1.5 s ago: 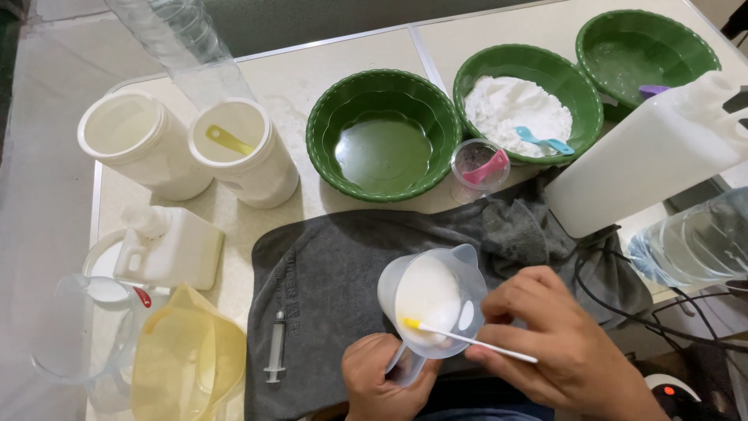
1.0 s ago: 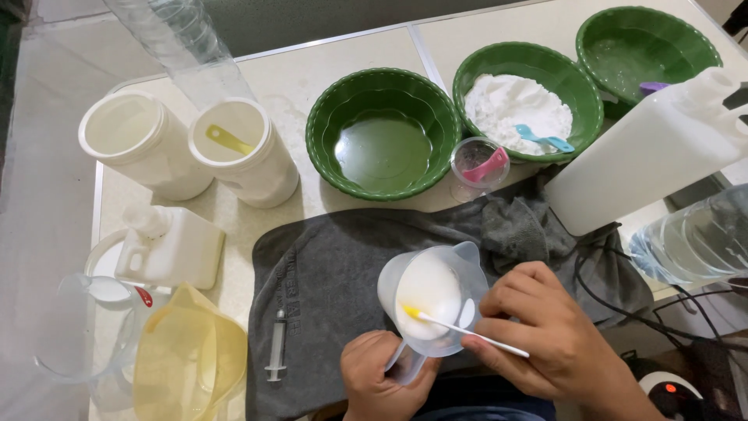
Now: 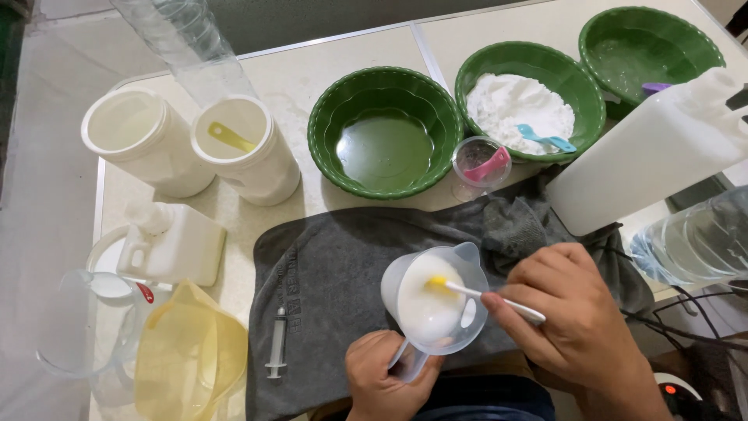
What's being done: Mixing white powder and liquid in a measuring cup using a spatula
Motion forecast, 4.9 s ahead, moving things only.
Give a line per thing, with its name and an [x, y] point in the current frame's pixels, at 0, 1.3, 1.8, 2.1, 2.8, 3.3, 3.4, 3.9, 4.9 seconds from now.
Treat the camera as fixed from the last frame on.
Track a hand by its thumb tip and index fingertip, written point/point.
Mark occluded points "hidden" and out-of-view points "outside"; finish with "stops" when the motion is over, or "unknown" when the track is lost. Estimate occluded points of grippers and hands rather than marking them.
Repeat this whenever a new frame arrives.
white spatula with yellow tip: [480, 296] [458, 321] [481, 314] [476, 321] [467, 325] [485, 320] [488, 302] [469, 315] [480, 318]
right hand: [479, 306]/[495, 306] [460, 328]/[475, 322] [484, 320]/[497, 321] [480, 328]/[495, 325] [476, 337]/[484, 325] [490, 326]/[501, 322] [489, 314]/[501, 309] [475, 326]/[488, 321] [489, 320]/[497, 317]

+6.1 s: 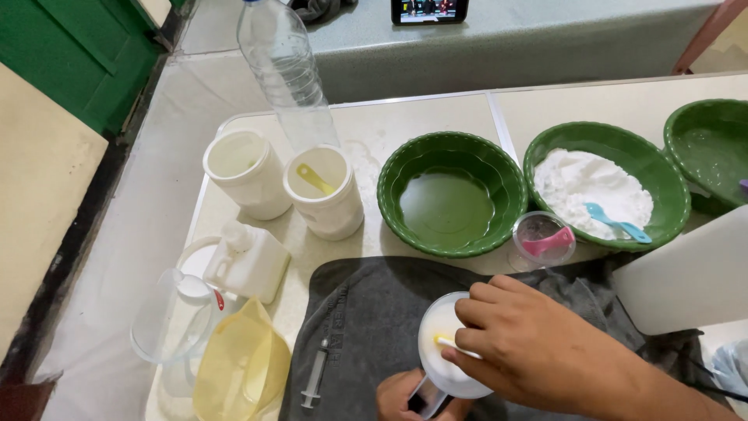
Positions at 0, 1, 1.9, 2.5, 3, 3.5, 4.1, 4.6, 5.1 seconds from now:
white spatula with yellow tip: [457, 346] [473, 301] [464, 316] [472, 301] [457, 324] [471, 306] [465, 321] [472, 296] [460, 316]
clear measuring cup with white mixture: [458, 343] [440, 327] [438, 316] stops
left hand: [475, 370]/[435, 409] [465, 365]/[420, 402] [449, 357]/[411, 382] [454, 354]/[413, 381] [456, 354]/[419, 380] [449, 360]/[417, 381] stops
right hand: [439, 352]/[487, 355] [482, 297]/[496, 305] [464, 310]/[483, 316] [469, 297]/[487, 306] [456, 324]/[472, 324] [467, 298]/[490, 310] [464, 309]/[482, 317] [471, 294]/[489, 303] [463, 313]/[478, 317]

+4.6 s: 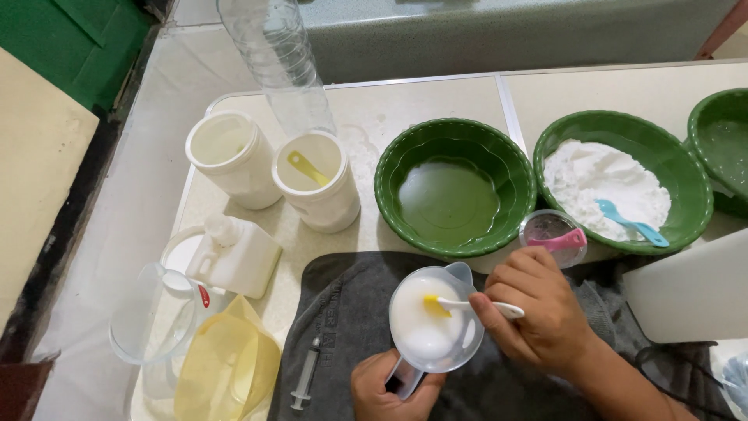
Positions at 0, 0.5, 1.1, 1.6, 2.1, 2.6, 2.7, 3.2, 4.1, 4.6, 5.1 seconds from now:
white spatula with yellow tip: [470, 305] [455, 327] [464, 312] [459, 334] [469, 313] [463, 337] [475, 330] [459, 315] [474, 324] [456, 330] [469, 327]
right hand: [469, 303]/[487, 312] [459, 324]/[475, 327] [463, 313]/[481, 319] [460, 324]/[480, 330] [469, 310]/[485, 319] [466, 326]/[489, 335] [474, 313]/[501, 330] [461, 318]/[474, 323] [469, 313]/[496, 328] [458, 328]/[473, 331] [465, 316]/[489, 329]

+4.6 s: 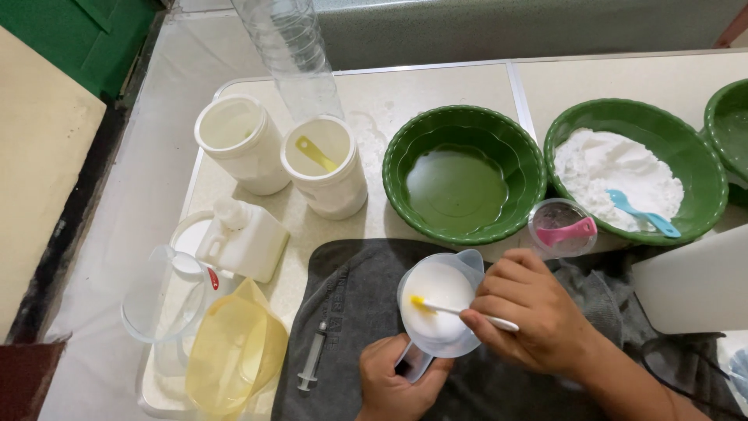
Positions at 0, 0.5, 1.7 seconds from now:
white spatula with yellow tip: [462, 313] [475, 311] [489, 322]
clear measuring cup with white mixture: [443, 304] [443, 304] [461, 322]
left hand: [451, 349]/[411, 372] [450, 350]/[410, 371] [460, 369]/[414, 386]
right hand: [464, 312]/[479, 316] [471, 300]/[495, 313] [484, 333]/[500, 333]

